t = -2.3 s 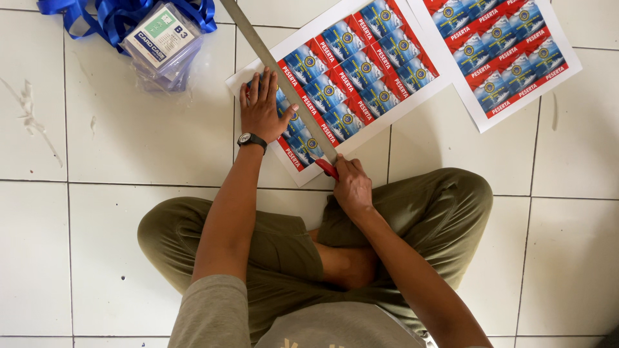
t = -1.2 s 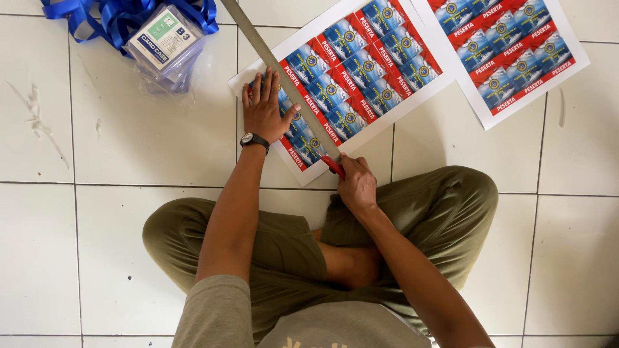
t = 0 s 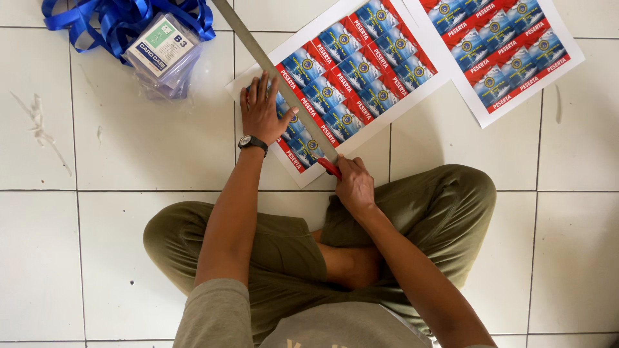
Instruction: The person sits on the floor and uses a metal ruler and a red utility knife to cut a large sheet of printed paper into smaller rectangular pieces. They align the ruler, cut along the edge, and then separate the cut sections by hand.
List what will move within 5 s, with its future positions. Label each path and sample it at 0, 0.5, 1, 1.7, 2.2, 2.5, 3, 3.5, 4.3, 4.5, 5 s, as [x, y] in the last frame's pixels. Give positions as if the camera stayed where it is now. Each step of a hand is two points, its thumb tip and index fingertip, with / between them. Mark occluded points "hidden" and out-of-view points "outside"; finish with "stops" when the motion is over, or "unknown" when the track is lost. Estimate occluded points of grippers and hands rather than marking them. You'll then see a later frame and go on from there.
red utility knife: [330, 167] [333, 162] [299, 76] [283, 74] [282, 75] [287, 82] [301, 103] [301, 103] [320, 128] [320, 130] [338, 157]
left hand: [297, 109]/[276, 77] [309, 126]/[281, 80] [306, 126]/[278, 78] [305, 125]/[274, 78] [305, 126]/[274, 79] [304, 124]/[275, 77] [306, 126]/[277, 81] [305, 132]/[287, 96] [313, 142]/[297, 113] stops
right hand: [342, 174]/[339, 161] [337, 170]/[340, 156] [294, 84]/[300, 72] [282, 79]/[284, 66] [283, 84]/[282, 67] [291, 93]/[290, 75] [309, 120]/[304, 101] [303, 117]/[304, 102] [321, 141]/[322, 125] [322, 144]/[322, 127] [342, 168]/[339, 150]

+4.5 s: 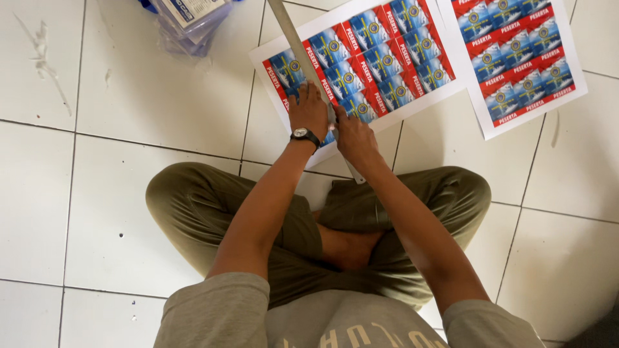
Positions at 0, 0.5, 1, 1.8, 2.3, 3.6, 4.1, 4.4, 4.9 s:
metal ruler: [307, 68] [307, 67] [307, 63] [308, 67] [308, 63] [311, 67] [305, 70] [296, 75] [288, 83]
red utility knife: [338, 113] [351, 142] [354, 150] [349, 150] [348, 153] [350, 150] [341, 158] [334, 163] [321, 172]
left hand: [332, 129]/[315, 90] [332, 127]/[315, 90] [335, 128]/[315, 90] [311, 134]/[280, 92] [307, 127]/[263, 91] [310, 129]/[269, 98] [321, 149]/[284, 106] [323, 150]/[287, 107] [306, 135]/[285, 101]
right hand: [337, 127]/[340, 110] [353, 154]/[353, 136] [356, 164]/[358, 145] [353, 169]/[358, 161] [351, 168]/[359, 161] [351, 168]/[359, 159] [346, 173]/[352, 166] [342, 178]/[346, 170] [332, 185]/[335, 181]

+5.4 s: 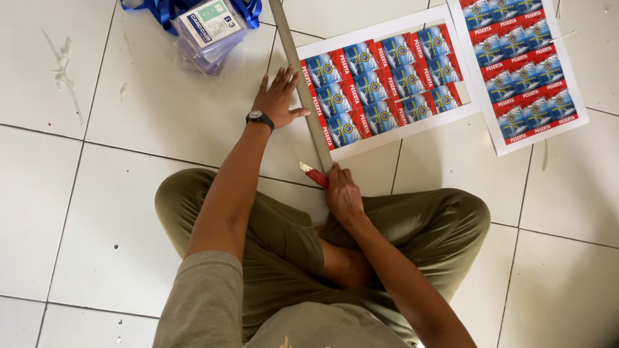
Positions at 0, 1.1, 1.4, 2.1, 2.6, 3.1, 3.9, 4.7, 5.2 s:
left hand: [309, 113]/[298, 74] [309, 110]/[296, 75] [310, 111]/[296, 75] [311, 112]/[296, 76] [310, 110]/[297, 74] [311, 109]/[298, 74] [310, 110]/[296, 74] [309, 111]/[306, 81] [303, 105]/[305, 84]

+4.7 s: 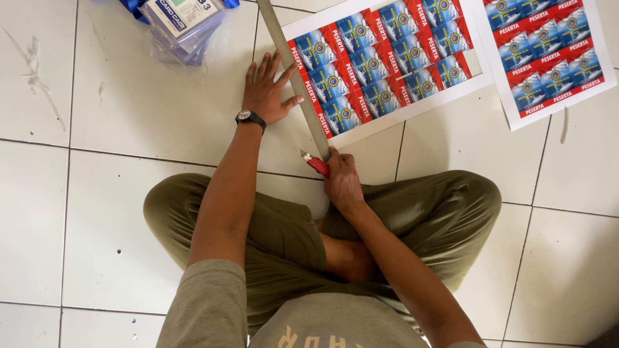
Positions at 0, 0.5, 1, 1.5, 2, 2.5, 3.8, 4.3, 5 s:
left hand: [301, 97]/[296, 63] [295, 91]/[295, 67] [295, 90]/[295, 66] [274, 38]/[281, 41] [273, 36]/[283, 39] stops
right hand: [337, 173]/[331, 169] [329, 168]/[331, 167] [328, 169]/[332, 148] [328, 167]/[332, 149] [327, 165]/[332, 152] [328, 164]/[332, 153] [329, 162]/[333, 145] [329, 163]/[332, 151] [331, 164]/[333, 159]

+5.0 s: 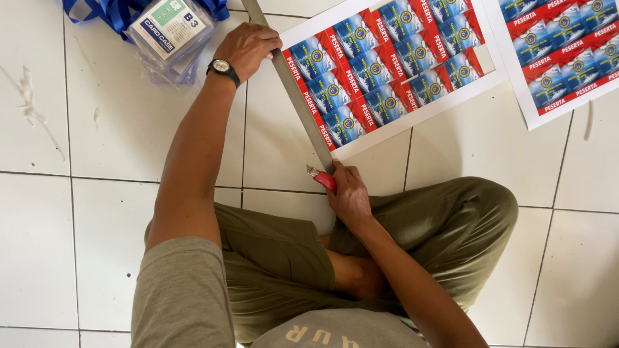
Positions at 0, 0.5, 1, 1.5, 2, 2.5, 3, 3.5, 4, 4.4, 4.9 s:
red utility knife: [324, 179] [324, 178] [323, 179] [321, 181] [321, 180] [327, 82] [290, 65] [287, 64] [288, 65] [287, 65] [299, 96]
left hand: [268, 52]/[276, 50] [268, 52]/[278, 48] [263, 60]/[277, 50] [299, 106]/[280, 70] [306, 119]/[281, 67] [302, 122]/[279, 72] stops
right hand: [333, 183]/[334, 178] [331, 182]/[334, 172] [333, 183]/[334, 176] [338, 186]/[333, 185] [338, 186]/[332, 167] [315, 94]/[326, 79] [291, 75]/[292, 56] [290, 73]/[290, 55] [290, 76]/[291, 57] [290, 77]/[290, 55] [304, 112]/[303, 89]

